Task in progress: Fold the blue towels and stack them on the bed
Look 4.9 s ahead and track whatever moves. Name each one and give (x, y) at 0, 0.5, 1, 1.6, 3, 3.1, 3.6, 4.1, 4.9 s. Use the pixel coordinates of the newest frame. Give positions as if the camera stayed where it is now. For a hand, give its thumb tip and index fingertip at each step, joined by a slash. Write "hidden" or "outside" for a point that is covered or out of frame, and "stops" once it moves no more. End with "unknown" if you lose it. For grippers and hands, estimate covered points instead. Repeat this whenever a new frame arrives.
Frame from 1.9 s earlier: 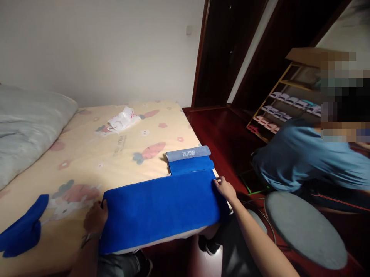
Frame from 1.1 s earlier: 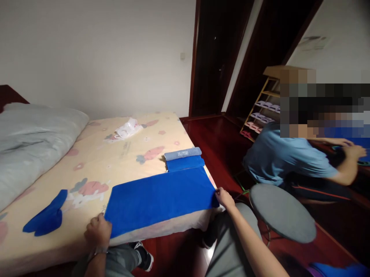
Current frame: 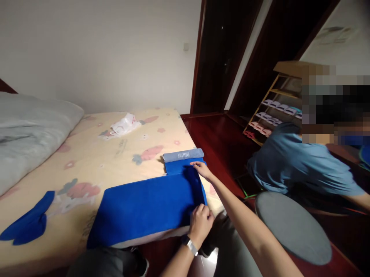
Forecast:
blue towel: (151, 208) (132, 215) (127, 222) (115, 216) (164, 198) (164, 198) (164, 205) (164, 212) (163, 207)
left hand: (208, 212)/(209, 214) (105, 235)/(106, 236) (91, 244)/(95, 249) (68, 240)/(73, 233) (143, 224)/(141, 225) (143, 224)/(141, 226) (139, 233)/(136, 239) (140, 241)/(136, 237) (139, 193)/(140, 195)
right hand: (194, 165)/(189, 164) (118, 180)/(118, 179) (107, 194)/(107, 193) (138, 171)/(137, 165) (191, 208)/(194, 211) (191, 208)/(194, 212) (196, 220)/(198, 225) (195, 227)/(198, 226) (184, 180)/(184, 181)

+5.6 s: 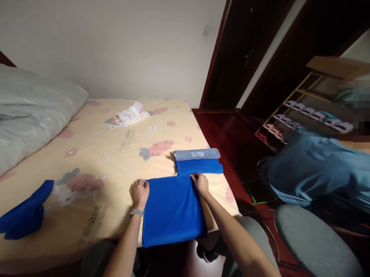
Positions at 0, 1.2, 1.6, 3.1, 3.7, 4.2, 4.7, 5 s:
blue towel: (173, 209) (174, 214) (175, 216) (160, 230) (128, 152) (152, 193) (154, 198) (155, 194)
right hand: (191, 174)/(192, 176) (202, 230)/(204, 231) (204, 232)/(206, 235) (213, 214)/(209, 218) (173, 140)/(172, 144) (183, 208)/(179, 208) (187, 218)/(184, 214) (186, 206)/(183, 206)

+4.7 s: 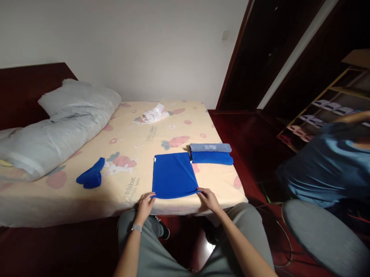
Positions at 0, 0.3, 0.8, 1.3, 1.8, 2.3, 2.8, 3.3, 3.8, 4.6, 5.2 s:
left hand: (154, 197)/(155, 193) (153, 190)/(153, 190) (153, 187)/(152, 188) (153, 188)/(153, 186) (170, 199)/(171, 187) (163, 196)/(160, 184) (157, 198)/(158, 189) (154, 197)/(160, 189) (154, 201)/(158, 196) (153, 190)/(153, 186) (174, 198)/(174, 186)
right hand: (199, 192)/(196, 190) (198, 184)/(196, 185) (197, 181)/(197, 182) (196, 182)/(197, 181) (172, 200)/(172, 188) (188, 193)/(189, 182) (191, 193)/(190, 183) (196, 189)/(190, 184) (200, 196)/(194, 190) (196, 182)/(195, 179) (177, 198)/(175, 186)

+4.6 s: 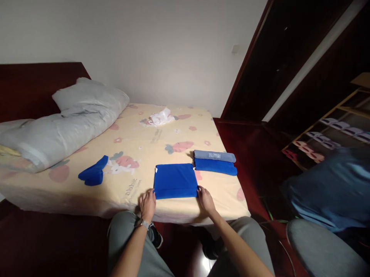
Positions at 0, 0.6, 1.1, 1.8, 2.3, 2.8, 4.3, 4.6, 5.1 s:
left hand: (154, 193)/(154, 189) (174, 204)/(176, 191) (167, 202)/(166, 189) (155, 197)/(162, 191) (156, 195)/(158, 191) (155, 192)/(157, 188) (159, 197)/(164, 188) (160, 199)/(166, 191) (158, 196)/(161, 190)
right hand: (199, 189)/(197, 186) (178, 204)/(177, 191) (192, 200)/(190, 188) (199, 194)/(193, 189) (201, 192)/(198, 188) (200, 189)/(199, 186) (192, 193)/(187, 186) (196, 194)/(189, 188) (197, 197)/(192, 192)

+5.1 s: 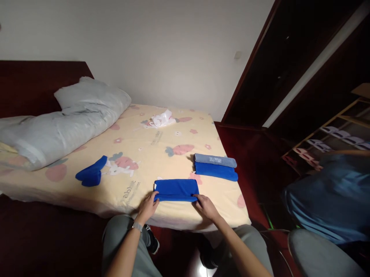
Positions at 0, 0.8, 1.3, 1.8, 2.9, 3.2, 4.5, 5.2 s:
blue towel: (176, 190) (176, 187) (177, 187) (175, 184) (174, 181) (174, 181) (179, 183) (178, 181)
left hand: (157, 199)/(160, 193) (157, 190)/(158, 184) (166, 196)/(172, 186) (161, 188)/(163, 183) (161, 183)/(157, 184) (161, 188)/(162, 188) (175, 189)/(174, 177) (170, 182)/(170, 173)
right hand: (197, 201)/(192, 196) (197, 187)/(197, 184) (188, 196)/(183, 187) (191, 188)/(188, 184) (194, 176)/(196, 177) (193, 176)/(196, 178) (184, 189)/(184, 178) (184, 186)/(186, 173)

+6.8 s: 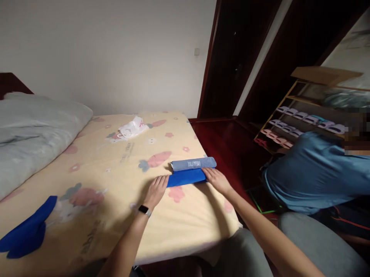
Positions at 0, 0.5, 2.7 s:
blue towel: (186, 178) (198, 170) (197, 178)
blue towel: (28, 232) (28, 232) (189, 237)
left hand: (162, 186)/(169, 176) (176, 178)/(182, 168) outside/(179, 260)
right hand: (208, 176)/(202, 169) (217, 174)/(212, 165) unknown

